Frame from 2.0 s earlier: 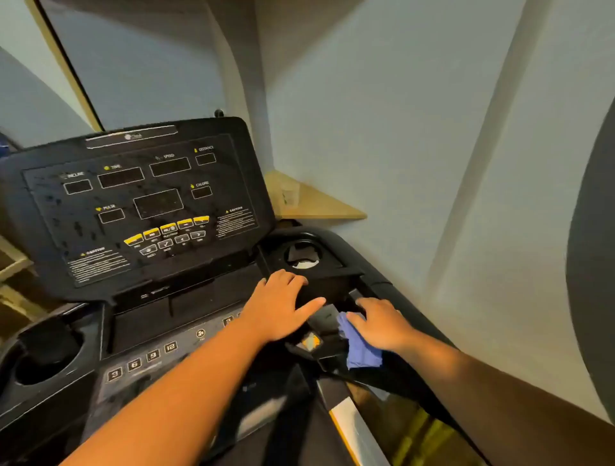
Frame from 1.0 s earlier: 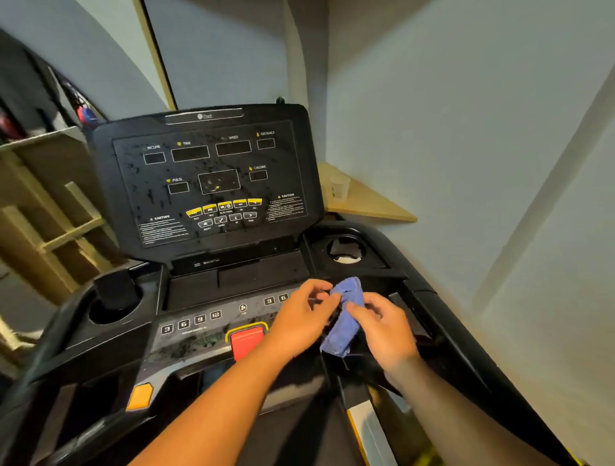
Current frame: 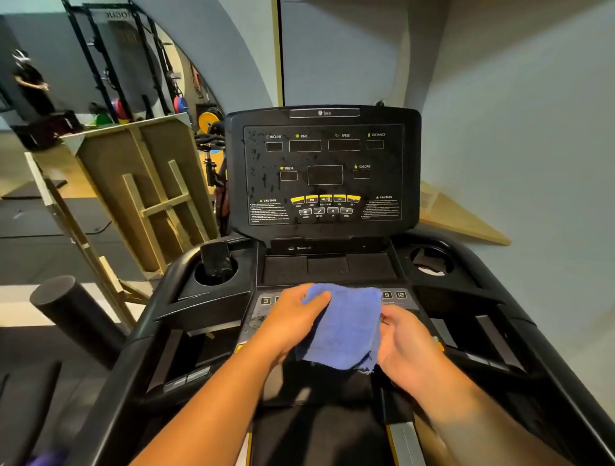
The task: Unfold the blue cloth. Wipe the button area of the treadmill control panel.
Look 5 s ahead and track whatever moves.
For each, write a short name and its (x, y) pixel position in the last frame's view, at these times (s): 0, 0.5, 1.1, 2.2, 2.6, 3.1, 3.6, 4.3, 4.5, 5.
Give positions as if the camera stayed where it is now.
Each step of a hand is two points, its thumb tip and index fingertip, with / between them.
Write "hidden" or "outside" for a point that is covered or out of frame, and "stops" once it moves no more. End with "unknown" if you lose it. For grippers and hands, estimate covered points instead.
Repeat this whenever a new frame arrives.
blue cloth: (344, 327) (370, 309) (415, 274) (280, 326) (270, 332) (289, 320) (289, 312) (281, 305) (297, 309) (279, 308)
left hand: (328, 291)/(343, 291) (360, 261)/(346, 280) (220, 312)/(225, 313) (214, 333)/(219, 354) stops
right hand: (375, 306)/(357, 308) (428, 270)/(372, 269) (398, 281)/(408, 263) (281, 367)/(271, 321) (270, 376)/(259, 330) (279, 361)/(282, 314) (266, 325)/(276, 300) (255, 311)/(275, 281) (276, 317)/(296, 290) (277, 337)/(266, 301)

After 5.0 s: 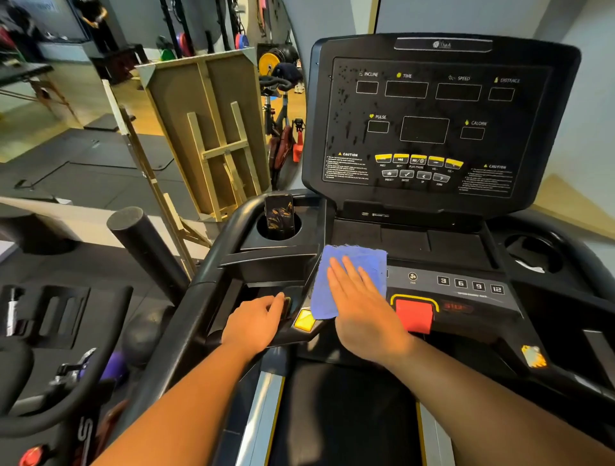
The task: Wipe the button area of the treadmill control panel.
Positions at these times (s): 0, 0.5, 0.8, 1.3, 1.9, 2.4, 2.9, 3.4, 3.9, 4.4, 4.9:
blue cloth: (350, 279) (348, 294) (371, 292) (375, 296) (352, 291) (370, 287) (414, 295) (473, 310) (485, 317) (495, 322) (504, 323)
right hand: (346, 310)/(335, 268) (332, 335)/(334, 282) (372, 334)/(364, 284) (373, 343)/(367, 289) (347, 328)/(345, 271) (374, 336)/(365, 263) (416, 331)/(411, 282) (470, 331)/(472, 302) (458, 339)/(474, 287) (475, 359)/(487, 306) (502, 367)/(519, 307)

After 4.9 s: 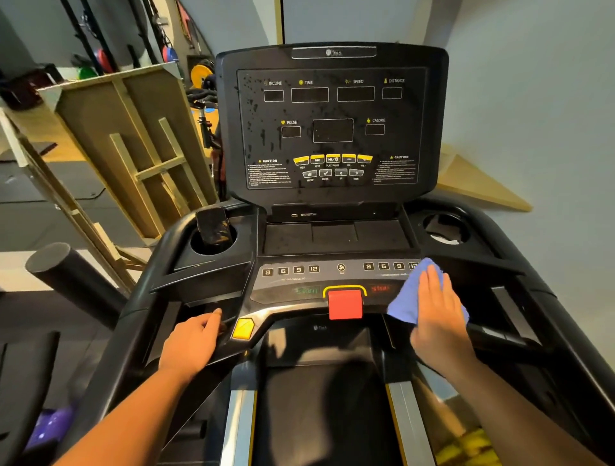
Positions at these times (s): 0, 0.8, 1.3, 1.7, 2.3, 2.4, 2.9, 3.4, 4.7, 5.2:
blue cloth: (425, 295) (395, 303) (387, 301) (337, 303) (410, 268) (442, 253) (379, 271) (380, 273) (261, 296) (256, 299)
right hand: (428, 334)/(434, 278) (408, 336)/(394, 285) (403, 332)/(381, 290) (349, 330)/(327, 283) (416, 282)/(406, 267) (440, 259)/(440, 261) (350, 305)/(365, 271) (348, 291)/(372, 268) (250, 334)/(257, 290) (245, 336)/(244, 292)

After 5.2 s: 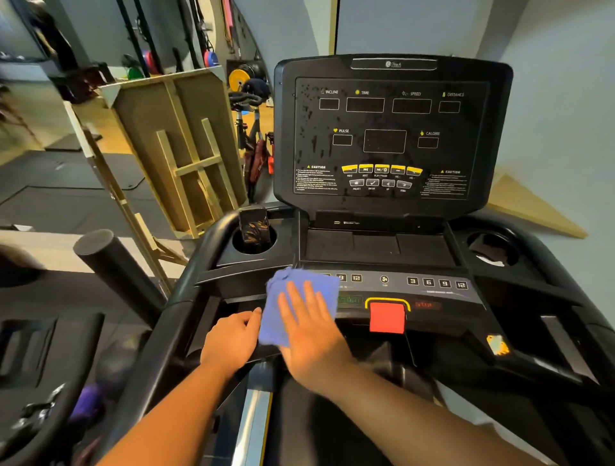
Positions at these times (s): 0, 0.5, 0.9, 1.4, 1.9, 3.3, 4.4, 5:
blue cloth: (298, 303) (312, 293) (329, 286) (429, 288) (419, 291) (483, 314) (457, 288) (314, 309)
right hand: (285, 339)/(286, 294) (295, 332)/(302, 289) (321, 321)/(323, 282) (404, 308)/(427, 280) (407, 326)/(412, 286) (448, 342)/(481, 318) (422, 301)/(455, 281) (306, 336)/(305, 303)

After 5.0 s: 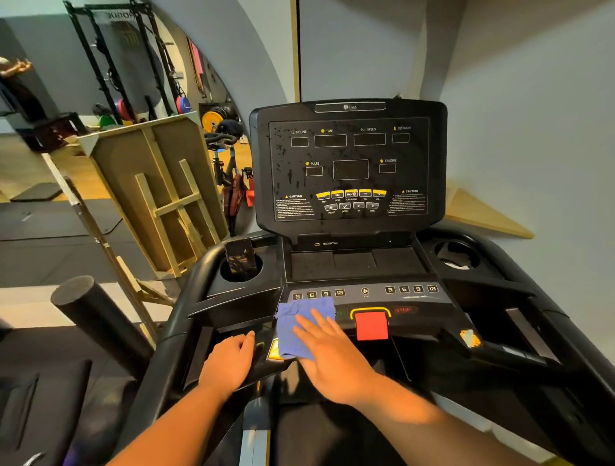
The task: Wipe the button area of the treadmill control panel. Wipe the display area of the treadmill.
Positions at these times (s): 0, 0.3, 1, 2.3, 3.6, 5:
blue cloth: (304, 325) (308, 331) (384, 245) (286, 161) (292, 126) (347, 187)
left hand: (250, 332)/(252, 357) (245, 312)/(249, 321) (265, 260)/(261, 272) (272, 259)/(265, 274) (270, 261)/(263, 280) (272, 262)/(267, 281)
right hand: (299, 350)/(295, 320) (311, 331)/(301, 341) (394, 233)/(377, 236) (278, 195)/(273, 160) (286, 155)/(281, 123) (348, 214)/(335, 182)

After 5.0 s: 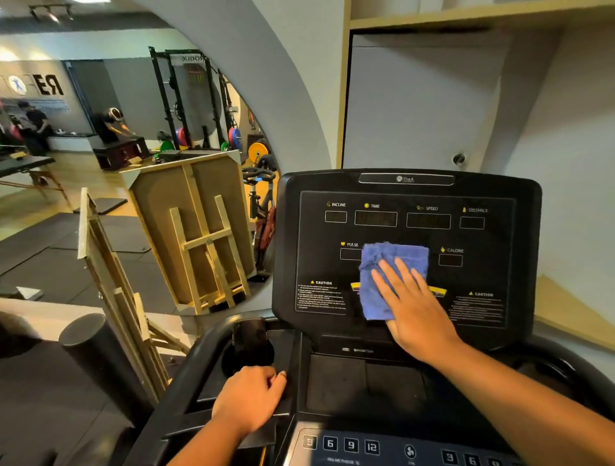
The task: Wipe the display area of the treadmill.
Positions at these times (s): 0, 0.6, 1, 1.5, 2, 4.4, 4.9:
blue cloth: (392, 277) (456, 225) (393, 216) (357, 194) (486, 194) (511, 243) (524, 215)
left hand: (284, 368)/(274, 393) (285, 367)/(272, 382) (285, 366)/(277, 381) stops
right hand: (390, 312)/(376, 270) (425, 252)/(444, 219) (381, 249)/(385, 209) (335, 227)/(343, 189) (449, 212)/(480, 186) (483, 274)/(504, 241) (497, 240)/(535, 214)

